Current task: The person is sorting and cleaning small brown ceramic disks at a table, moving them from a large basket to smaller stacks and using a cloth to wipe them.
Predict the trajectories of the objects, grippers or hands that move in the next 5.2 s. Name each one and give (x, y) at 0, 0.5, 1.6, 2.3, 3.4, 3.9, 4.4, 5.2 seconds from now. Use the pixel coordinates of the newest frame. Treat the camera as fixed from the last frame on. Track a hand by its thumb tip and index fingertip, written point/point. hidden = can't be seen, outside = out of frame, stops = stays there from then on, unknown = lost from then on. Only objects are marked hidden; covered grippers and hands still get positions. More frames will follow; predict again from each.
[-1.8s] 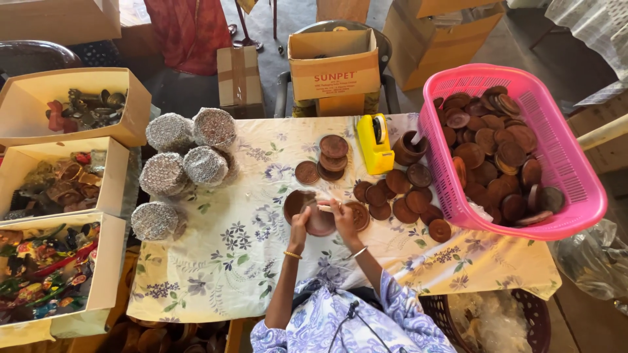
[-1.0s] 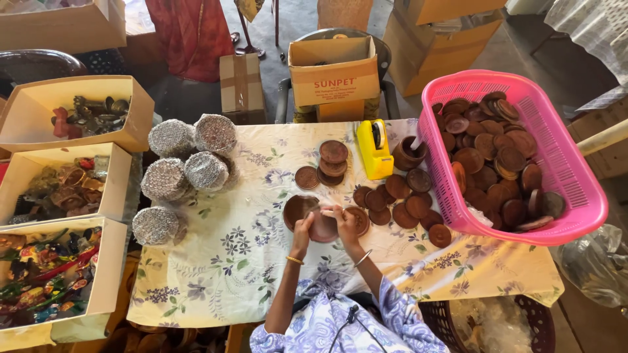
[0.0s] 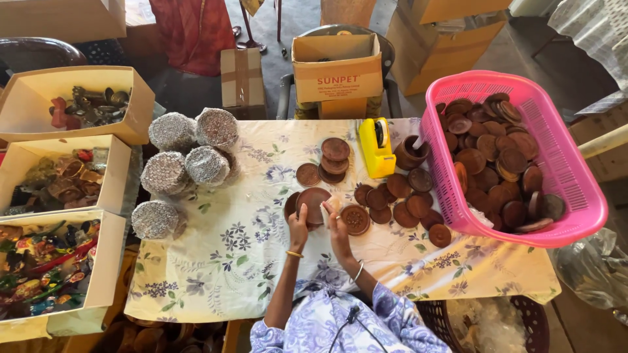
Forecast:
large brown round disk: (313, 206) (327, 231) (317, 204) (329, 220) (330, 229) (325, 211) (311, 210) (314, 204)
small pale wiping cloth: (332, 205) (324, 213) (324, 214) (336, 204) (330, 209) (339, 208) (328, 209) (319, 210)
left hand: (303, 205)/(311, 213) (317, 219)/(320, 226) (306, 201)/(313, 206) (320, 207)/(324, 218) (318, 213)/(319, 227) (314, 208)/(319, 217) (300, 206)/(310, 210) (299, 208)/(312, 216)
right hand: (333, 213)/(326, 203) (330, 204)/(324, 221) (323, 218)/(325, 204) (340, 199)/(329, 208) (345, 199)/(330, 213) (346, 205)/(336, 206) (320, 216)/(320, 206) (315, 219)/(309, 205)

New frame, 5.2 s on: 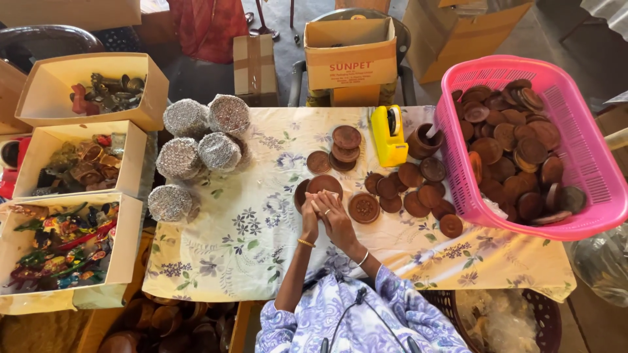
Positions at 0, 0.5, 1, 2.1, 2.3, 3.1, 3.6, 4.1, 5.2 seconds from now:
large brown round disk: (324, 193) (323, 196) (327, 196) (329, 207) (328, 202) (332, 205) (331, 197) (330, 204) (336, 202)
small pale wiping cloth: (328, 199) (333, 191) (339, 186) (329, 193) (343, 188) (340, 188) (342, 196) (335, 191) (348, 199)
left hand: (308, 197)/(321, 205) (309, 195)/(323, 195) (311, 196)/(324, 196) (322, 197)/(324, 204) (319, 195)/(321, 202) (325, 196)/(328, 196) (324, 200)/(326, 192) (333, 209)/(328, 195) (337, 206)/(335, 193)
right hand: (324, 208)/(318, 194) (330, 203)/(324, 188) (335, 198)/(335, 189) (330, 199)/(326, 191) (338, 193)/(340, 184) (340, 197)/(334, 187) (338, 199)/(345, 187) (333, 202)/(328, 190) (344, 201)/(345, 189)

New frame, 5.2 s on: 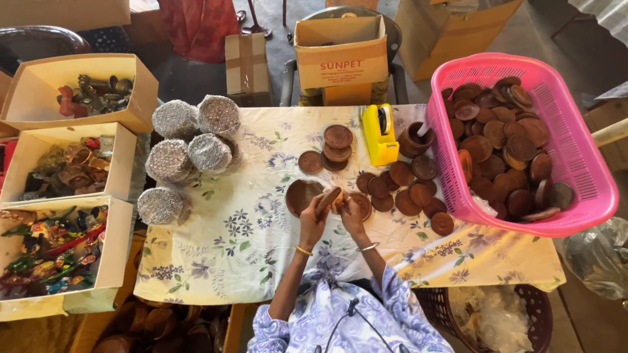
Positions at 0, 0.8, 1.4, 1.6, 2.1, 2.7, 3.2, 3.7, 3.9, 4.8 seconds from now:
large brown round disk: (328, 201) (331, 186) (326, 193) (321, 199) (311, 182) (307, 186) (314, 182) (317, 184) (323, 182) (322, 193)
small pale wiping cloth: (339, 198) (328, 184) (326, 200) (338, 193) (309, 194) (312, 198) (310, 187) (311, 191) (313, 183) (335, 180)
left hand: (329, 206)/(327, 193) (310, 182)/(337, 179) (305, 187)/(328, 192) (304, 185)/(327, 184) (291, 176)/(320, 174) (291, 177)/(313, 173) (302, 176)/(323, 175) (305, 176)/(324, 175) (305, 175)/(322, 170) (311, 180)/(327, 179)
right hand: (336, 201)/(337, 189) (334, 194)/(328, 183) (329, 208)/(324, 202) (338, 200)/(333, 198) (309, 200)/(307, 192) (310, 203)/(307, 195) (311, 188)/(314, 183) (310, 189)/(313, 180) (311, 188)/(312, 180) (333, 182)/(330, 178)

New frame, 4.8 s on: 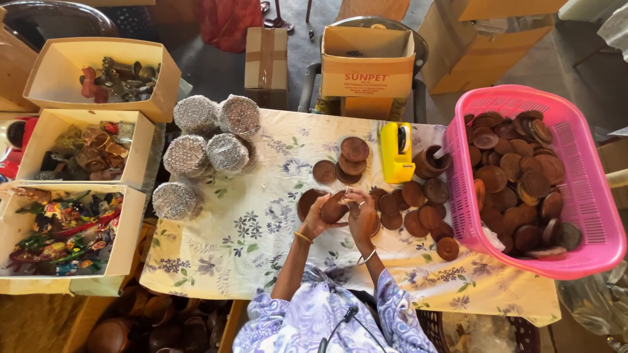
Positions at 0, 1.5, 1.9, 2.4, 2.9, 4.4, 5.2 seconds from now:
small pale wiping cloth: (350, 198) (348, 200) (355, 202) (343, 200) (337, 207) (348, 204) (330, 209)
left hand: (325, 193)/(341, 193) (331, 192)/(346, 201) (331, 192)/(342, 192) (320, 188)/(329, 202) (316, 185)/(324, 198) (327, 192)/(341, 197) (316, 191)/(326, 197)
right hand: (349, 200)/(345, 196) (346, 202)/(347, 190) (350, 201)/(356, 193) (344, 201)/(348, 193) (337, 209)/(339, 201) (349, 201)/(361, 188) (334, 215)/(332, 204)

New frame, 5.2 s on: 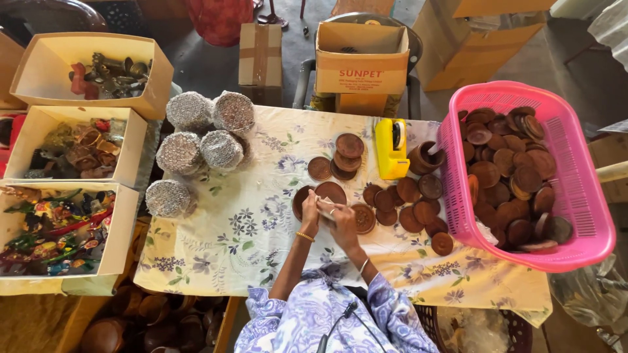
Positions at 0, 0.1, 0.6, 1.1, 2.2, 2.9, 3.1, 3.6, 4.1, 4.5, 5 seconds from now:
large brown round disk: (330, 199) (329, 198) (326, 198) (327, 197) (323, 208) (317, 213) (320, 212) (323, 211) stops
small pale wiping cloth: (326, 207) (329, 202) (328, 199) (324, 200) (317, 201) (331, 204) (334, 212) (322, 206) (343, 203) (335, 205) (337, 206)
left hand: (311, 189)/(321, 195) (309, 188)/(322, 192) (310, 191)/(324, 193) (301, 189)/(321, 192) (323, 215)/(327, 203) (315, 213)/(319, 200) (319, 214)/(320, 203) (320, 216)/(320, 209) (331, 215)/(329, 208) (329, 219)/(326, 216) (326, 217)/(324, 211)
right hand: (330, 213)/(328, 202) (336, 207)/(337, 198) (320, 212)/(318, 194) (315, 218)/(311, 199) (328, 212)/(316, 199) (331, 206)/(333, 196) (336, 208)/(337, 200) (327, 215)/(320, 202) (345, 203)/(342, 196) (340, 213)/(336, 203) (336, 214)/(334, 200)

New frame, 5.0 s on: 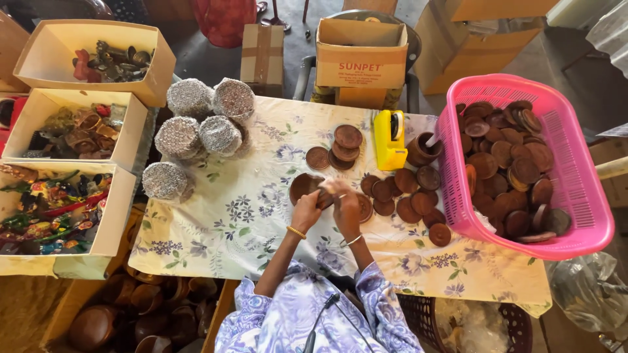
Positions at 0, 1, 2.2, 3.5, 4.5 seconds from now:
small pale wiping cloth: (336, 186) (349, 190) (350, 191) (342, 191) (340, 191)
right hand: (334, 194)/(332, 180) (343, 191)/(345, 180) (348, 190)/(350, 183) (338, 191)/(338, 181) (336, 192)/(336, 185)

